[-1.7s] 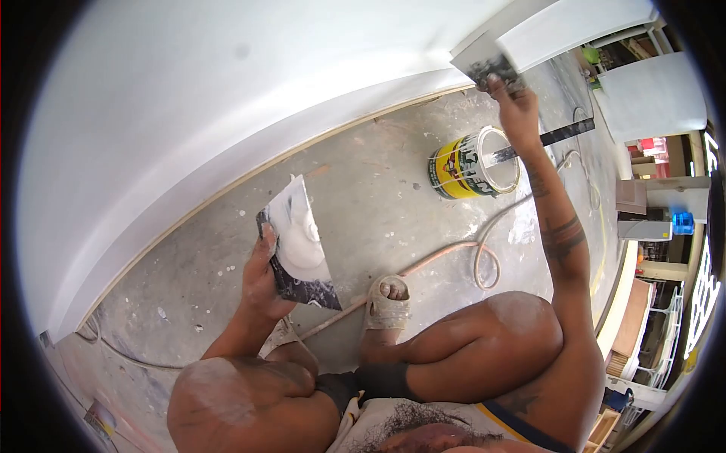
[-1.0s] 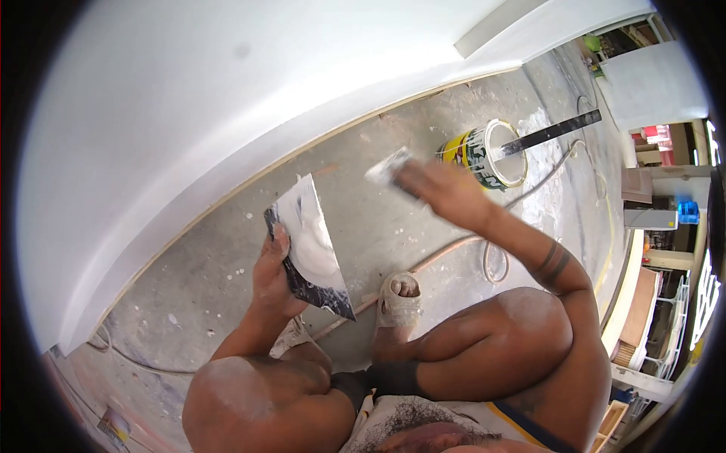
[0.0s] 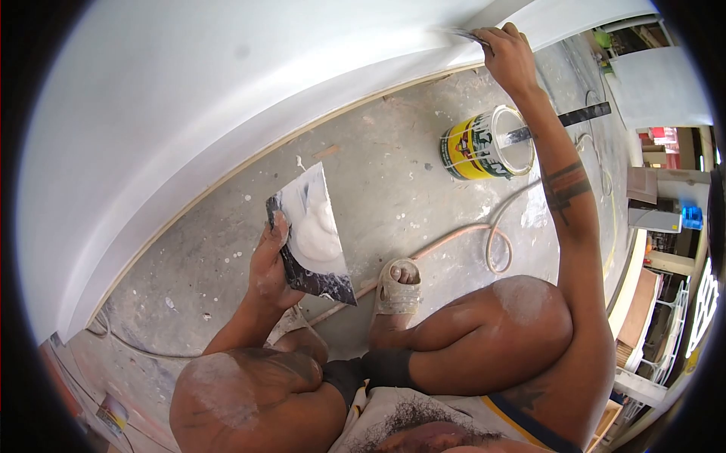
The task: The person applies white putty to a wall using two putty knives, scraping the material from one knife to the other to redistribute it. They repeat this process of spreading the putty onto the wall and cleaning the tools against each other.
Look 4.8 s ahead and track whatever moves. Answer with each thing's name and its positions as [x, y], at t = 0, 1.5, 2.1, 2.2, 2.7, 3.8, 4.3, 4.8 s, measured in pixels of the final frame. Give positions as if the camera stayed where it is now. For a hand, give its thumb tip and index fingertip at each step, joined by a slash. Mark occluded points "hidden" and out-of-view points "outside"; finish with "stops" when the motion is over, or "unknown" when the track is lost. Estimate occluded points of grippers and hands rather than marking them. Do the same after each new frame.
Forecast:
wide metal putty knife: [310, 236] [296, 228] [309, 240] [306, 240] [305, 240] [315, 232] [296, 229] [312, 224]
smaller metal putty knife: [470, 36] [460, 100] [485, 25] [482, 24] [479, 22] [451, 101] [404, 157] [397, 144]
left hand: [277, 213]/[306, 197] [263, 211]/[290, 192] [274, 217]/[304, 201] [271, 217]/[301, 201] [271, 217]/[299, 201] [288, 211]/[320, 198] [277, 203]/[307, 188] [287, 205]/[321, 192]
right hand: [486, 42]/[477, 32] [476, 127]/[453, 100] [488, 53]/[478, 32] [486, 52]/[477, 32] [480, 48]/[473, 32] [472, 147]/[445, 119] [410, 200]/[384, 175] [406, 156]/[394, 129]

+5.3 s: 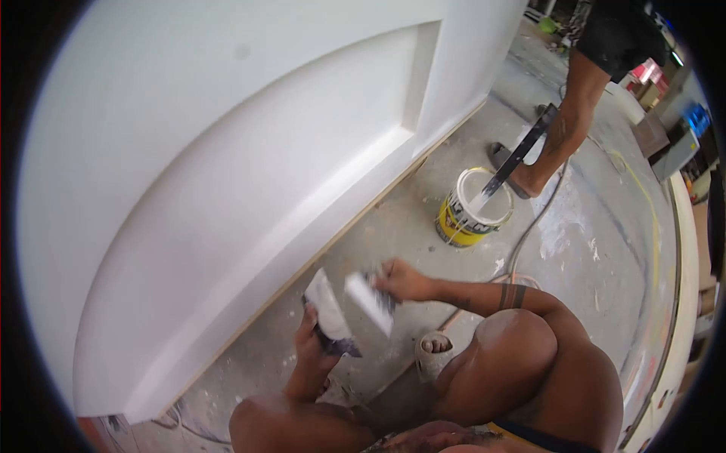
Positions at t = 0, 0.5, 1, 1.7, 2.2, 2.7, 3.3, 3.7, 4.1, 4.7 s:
wide metal putty knife: [329, 315] [310, 301] [310, 293] [308, 305] [292, 303] [306, 300] [335, 307] [323, 316] [308, 306] [367, 313]
smaller metal putty knife: [373, 299] [367, 280] [366, 256] [357, 319] [362, 296] [352, 309] [364, 249] [346, 296] [362, 280] [389, 237]
left hand: [312, 305]/[337, 289] [280, 298]/[297, 281] [282, 295]/[294, 281] [285, 306]/[294, 299] [264, 314]/[270, 301] [285, 307]/[293, 292] [304, 304]/[318, 295] [302, 307]/[323, 295] [278, 308]/[286, 296] [345, 306]/[350, 302]
right hand: [366, 281]/[367, 287] [369, 282]/[369, 283] [371, 266]/[383, 239] [352, 319]/[345, 310] [366, 298]/[363, 291] [354, 306]/[354, 304] [373, 250]/[369, 239] [367, 319]/[338, 315] [386, 301]/[361, 286] [409, 253]/[394, 239]

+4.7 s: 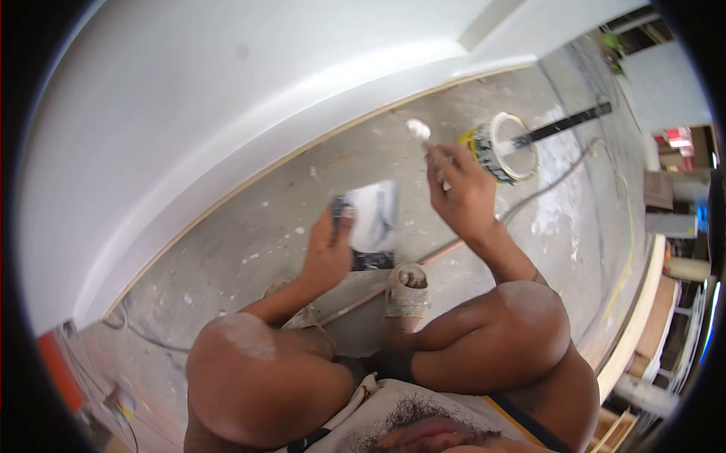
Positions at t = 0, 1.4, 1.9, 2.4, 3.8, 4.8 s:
wide metal putty knife: [368, 224] [281, 254] [229, 327] [249, 372] [268, 404] [271, 399]
smaller metal putty knife: [427, 143] [362, 222] [255, 292] hidden [260, 379] [300, 378]
left hand: [345, 209]/[349, 206] [249, 234]/[273, 236] [204, 332]/[215, 319] [220, 385]/[224, 370] [256, 414]/[254, 404] [260, 409]/[259, 401]
right hand: [441, 169]/[433, 147] [359, 210]/[353, 212] [237, 287]/[237, 297] [260, 338]/[264, 344] [275, 381]/[249, 371] [306, 378]/[288, 378]

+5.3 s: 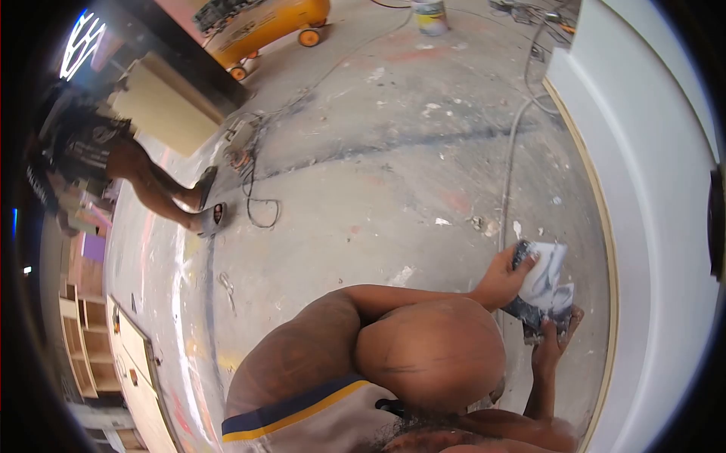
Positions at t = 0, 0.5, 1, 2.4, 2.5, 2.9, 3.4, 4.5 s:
wide metal putty knife: [539, 281] [545, 299] [537, 254] [524, 297] [523, 283] [524, 263] [526, 284] [534, 270]
smaller metal putty knife: [552, 317] [533, 335] [528, 298] [535, 335] [530, 340] [533, 306] [580, 316] [520, 309]
left hand: [537, 257]/[539, 258] [544, 275]/[540, 263] [521, 245]/[532, 243] [532, 271]/[538, 284] [529, 260]/[535, 269] [516, 240]/[519, 240] [524, 258]/[529, 262] [524, 256]/[540, 243]
right hand: [547, 325]/[564, 303] [537, 333]/[545, 308] [530, 312]/[541, 287] [546, 321]/[537, 321] [537, 330]/[533, 332] [535, 326]/[539, 306] [585, 315]/[584, 313] [515, 318]/[529, 295]

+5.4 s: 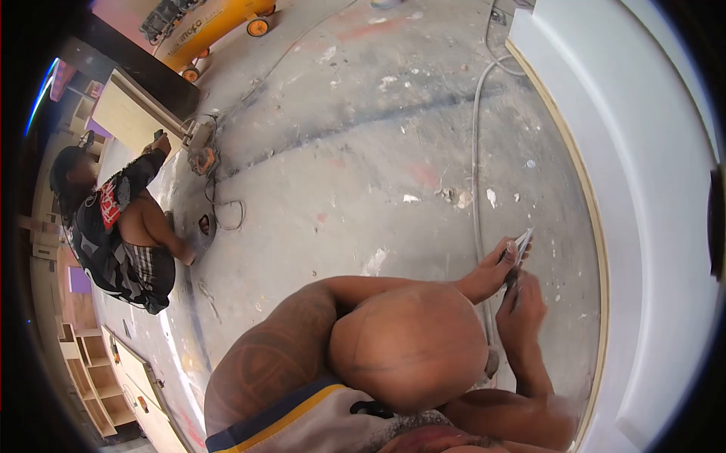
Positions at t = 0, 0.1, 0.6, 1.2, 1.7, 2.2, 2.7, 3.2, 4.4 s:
wide metal putty knife: [518, 249] [518, 248] [515, 254] [514, 255] [514, 254] [525, 270] [515, 257] [517, 257] [514, 272]
smaller metal putty knife: [513, 287] [507, 286] [509, 289] [513, 291] [513, 291] [538, 285] [509, 287] [512, 291] [522, 294]
left hand: [514, 247]/[527, 246] [512, 243]/[525, 246] [512, 249]/[521, 260] [509, 258]/[519, 267] [510, 250]/[516, 257] [516, 277]/[522, 266] [500, 244]/[525, 238] [502, 244]/[527, 236] [521, 286]/[524, 269]
right hand: [514, 287]/[518, 267] [510, 291]/[512, 271] [508, 290]/[512, 272] [515, 286]/[519, 272] [513, 290]/[514, 274] [535, 281]/[537, 271] [498, 303]/[513, 277] [502, 304]/[517, 282] [527, 287]/[530, 272]

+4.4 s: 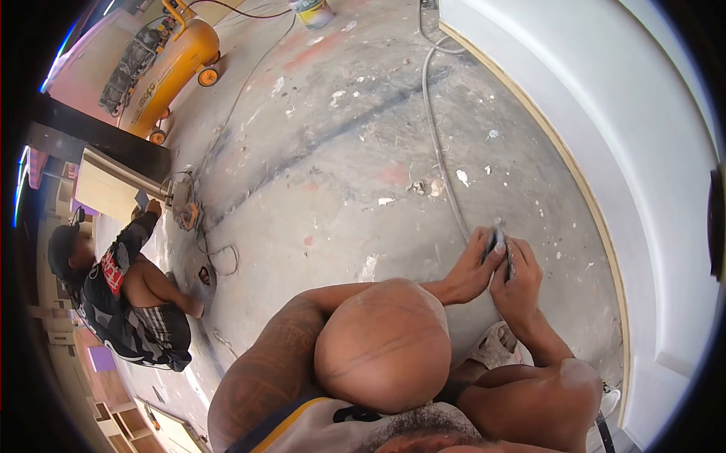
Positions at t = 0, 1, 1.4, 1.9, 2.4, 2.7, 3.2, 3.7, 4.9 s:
wide metal putty knife: [495, 241] [498, 270] [486, 232] [494, 247] [491, 235] [493, 206] [488, 267] [487, 256] [489, 232]
smaller metal putty knife: [507, 260] [525, 252] [528, 266] [538, 274] [554, 287] [540, 267] [523, 244] [550, 257] [516, 260]
left hand: [504, 253]/[505, 236] [505, 242]/[516, 254] [480, 203]/[489, 210] [495, 225]/[496, 232] [483, 225]/[486, 234] [479, 211]/[488, 217] [480, 232]/[483, 239] [477, 223]/[489, 232] [484, 216]/[478, 221]
right hand: [510, 252]/[508, 236] [535, 234]/[519, 245] [537, 250]/[532, 260] [546, 321]/[539, 305] [507, 357]/[502, 345] [532, 292]/[530, 281] [516, 261]/[515, 242] [564, 245]/[558, 253] [510, 267]/[522, 255]

